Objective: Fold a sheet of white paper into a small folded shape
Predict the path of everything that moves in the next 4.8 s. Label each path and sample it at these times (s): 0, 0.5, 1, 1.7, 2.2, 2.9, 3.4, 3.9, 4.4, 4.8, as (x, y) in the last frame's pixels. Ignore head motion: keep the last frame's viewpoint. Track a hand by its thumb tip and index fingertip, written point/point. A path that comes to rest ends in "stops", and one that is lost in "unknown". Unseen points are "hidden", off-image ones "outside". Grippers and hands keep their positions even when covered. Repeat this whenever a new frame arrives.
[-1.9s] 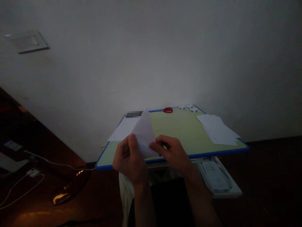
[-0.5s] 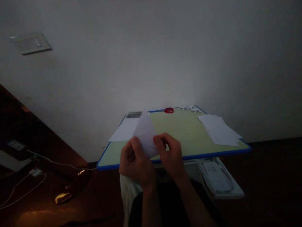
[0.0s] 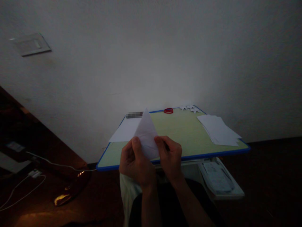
folded white paper: (147, 136) (160, 136) (161, 136) (170, 142) (172, 143) (153, 133) (158, 129) (159, 130) (156, 131) (159, 137)
left hand: (134, 139)/(137, 141) (149, 136)/(151, 137) (150, 136)/(152, 137) (161, 137)/(164, 140) (163, 138)/(166, 142) (143, 134)/(143, 133) (151, 134)/(146, 134) (160, 136)/(154, 142) (156, 134)/(153, 135) (158, 135)/(156, 132)
right hand: (156, 136)/(156, 149) (167, 129)/(165, 138) (169, 127)/(169, 140) (181, 124)/(177, 132) (188, 124)/(183, 131) (159, 137)/(164, 121) (167, 130)/(165, 127) (173, 130)/(170, 127) (164, 133)/(169, 122) (165, 134)/(161, 130)

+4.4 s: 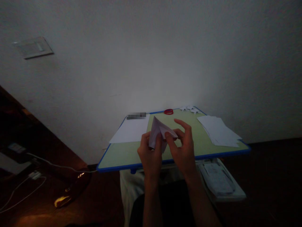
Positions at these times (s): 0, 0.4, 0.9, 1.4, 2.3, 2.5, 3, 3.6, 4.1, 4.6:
folded white paper: (159, 131) (162, 137) (161, 140) (160, 144) (159, 143) (160, 144) (161, 144) (164, 146) (169, 148) (168, 148)
left hand: (160, 134)/(156, 135) (162, 135)/(160, 132) (160, 136)/(158, 133) (158, 135)/(154, 129) (156, 136)/(150, 130) (157, 136)/(152, 129) (147, 135)/(156, 132) (159, 136)/(160, 136) (161, 142)/(160, 143) (158, 141)/(158, 143)
right hand: (167, 133)/(172, 123) (168, 134)/(165, 131) (166, 137)/(162, 134) (167, 139)/(158, 131) (167, 141)/(160, 132) (168, 141)/(160, 132) (172, 138)/(163, 130) (168, 139)/(162, 136) (169, 143)/(166, 141) (167, 142)/(164, 140)

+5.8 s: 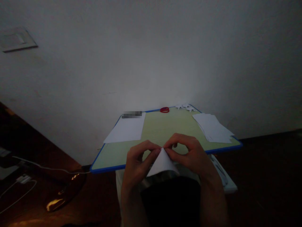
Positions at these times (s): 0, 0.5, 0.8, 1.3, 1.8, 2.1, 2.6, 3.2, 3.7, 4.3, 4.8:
folded white paper: (163, 163) (165, 176) (167, 180) (164, 173) (163, 149) (159, 148) (156, 145) (159, 143) (158, 144) (160, 144) (161, 146)
left hand: (160, 150)/(162, 154) (164, 159)/(166, 164) (163, 163)/(166, 167) (161, 156)/(163, 159) (153, 146)/(156, 149) (152, 142)/(152, 153) (152, 142)/(150, 132) (153, 145)/(156, 135) (155, 142)/(152, 133) (155, 142)/(155, 140) (156, 144)/(156, 145)
right hand: (165, 149)/(165, 152) (169, 160)/(170, 164) (170, 164)/(171, 167) (168, 158)/(167, 160) (165, 140)/(165, 137) (164, 137)/(161, 139) (161, 142)/(157, 134) (166, 140)/(159, 135) (164, 141)/(160, 131) (161, 142)/(159, 138) (160, 143)/(160, 144)

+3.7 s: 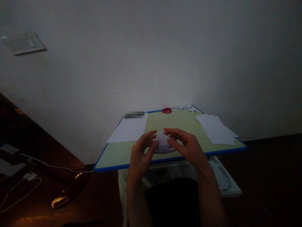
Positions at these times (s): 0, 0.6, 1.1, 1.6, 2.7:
folded white paper: (162, 143) (164, 143) (165, 146) (148, 148) (156, 147)
left hand: (159, 142)/(156, 132) (159, 142)/(159, 139) (160, 144)/(160, 144) (140, 139)/(140, 141) (158, 145)/(157, 145)
right hand: (168, 141)/(164, 130) (165, 141)/(163, 138) (164, 142)/(164, 143) (175, 136)/(177, 139) (165, 143)/(163, 142)

